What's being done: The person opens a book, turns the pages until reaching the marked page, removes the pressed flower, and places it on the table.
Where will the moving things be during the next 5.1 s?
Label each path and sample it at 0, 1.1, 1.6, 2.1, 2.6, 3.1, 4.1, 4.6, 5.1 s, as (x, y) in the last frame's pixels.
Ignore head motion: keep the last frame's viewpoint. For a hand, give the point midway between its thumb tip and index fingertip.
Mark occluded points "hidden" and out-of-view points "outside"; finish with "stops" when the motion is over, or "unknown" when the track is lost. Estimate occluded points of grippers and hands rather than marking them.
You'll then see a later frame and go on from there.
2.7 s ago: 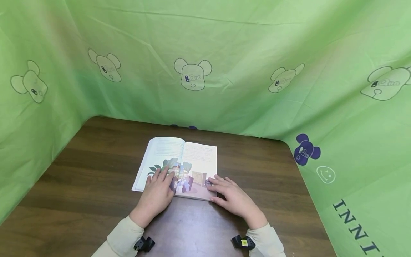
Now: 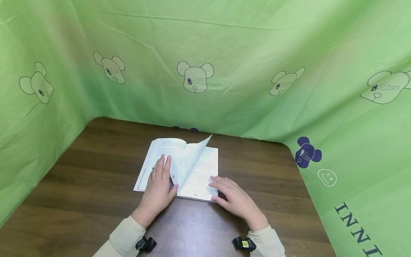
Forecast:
left hand: (184, 172) (188, 180) (185, 183) (191, 188) (194, 193) (193, 190) (184, 173) (184, 173) (187, 181)

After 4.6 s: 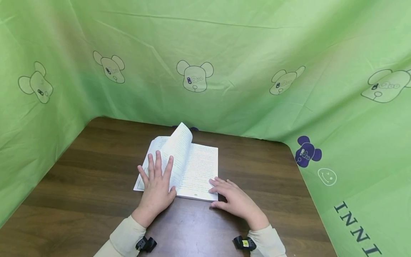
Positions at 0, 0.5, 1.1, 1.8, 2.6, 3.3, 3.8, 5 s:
left hand: (183, 172) (187, 181) (188, 182) (193, 191) (192, 192) (187, 174) (187, 173) (187, 181)
right hand: (221, 199) (222, 197) (224, 198) (225, 190) (225, 187) (223, 188) (221, 194) (223, 196)

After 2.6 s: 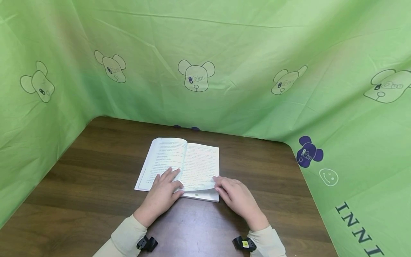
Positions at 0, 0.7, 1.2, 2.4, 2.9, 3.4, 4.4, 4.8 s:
left hand: (193, 191) (188, 174) (188, 173) (189, 181) (192, 187) (195, 190) (191, 178) (184, 171)
right hand: (226, 187) (224, 188) (222, 194) (224, 196) (227, 197) (225, 187) (223, 187) (222, 193)

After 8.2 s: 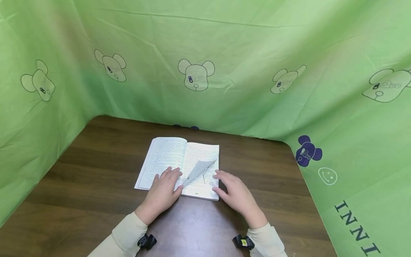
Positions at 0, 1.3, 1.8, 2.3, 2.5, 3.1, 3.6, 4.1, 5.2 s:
orange pressed flower: (204, 175) (204, 175) (204, 175) (204, 175) (204, 175) (207, 165) (205, 163) (199, 163) (200, 158)
left hand: (193, 180) (186, 173) (185, 178) stops
right hand: (224, 183) (221, 189) (220, 184) (216, 180) (215, 179) (215, 179) (216, 180) (219, 179) (222, 175)

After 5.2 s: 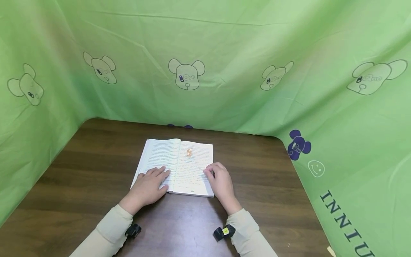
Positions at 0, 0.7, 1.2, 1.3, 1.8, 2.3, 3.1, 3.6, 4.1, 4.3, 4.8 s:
orange pressed flower: (193, 156) (213, 150) (228, 152) (230, 153) (236, 157) (233, 159) (228, 161) stops
right hand: (216, 172) (234, 165) (247, 166) (249, 167) (255, 171) (251, 174) (247, 176) (247, 176) (247, 172) (243, 171) (233, 170)

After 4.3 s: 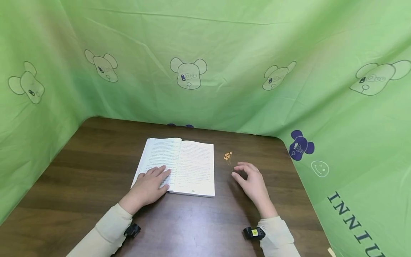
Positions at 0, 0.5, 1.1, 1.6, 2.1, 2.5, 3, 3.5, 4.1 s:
left hand: (179, 178) (180, 177) (181, 179) (182, 180) (177, 181) (170, 179) (170, 177) (173, 174) (183, 169)
right hand: (244, 171) (235, 170) (216, 175) (212, 185) stops

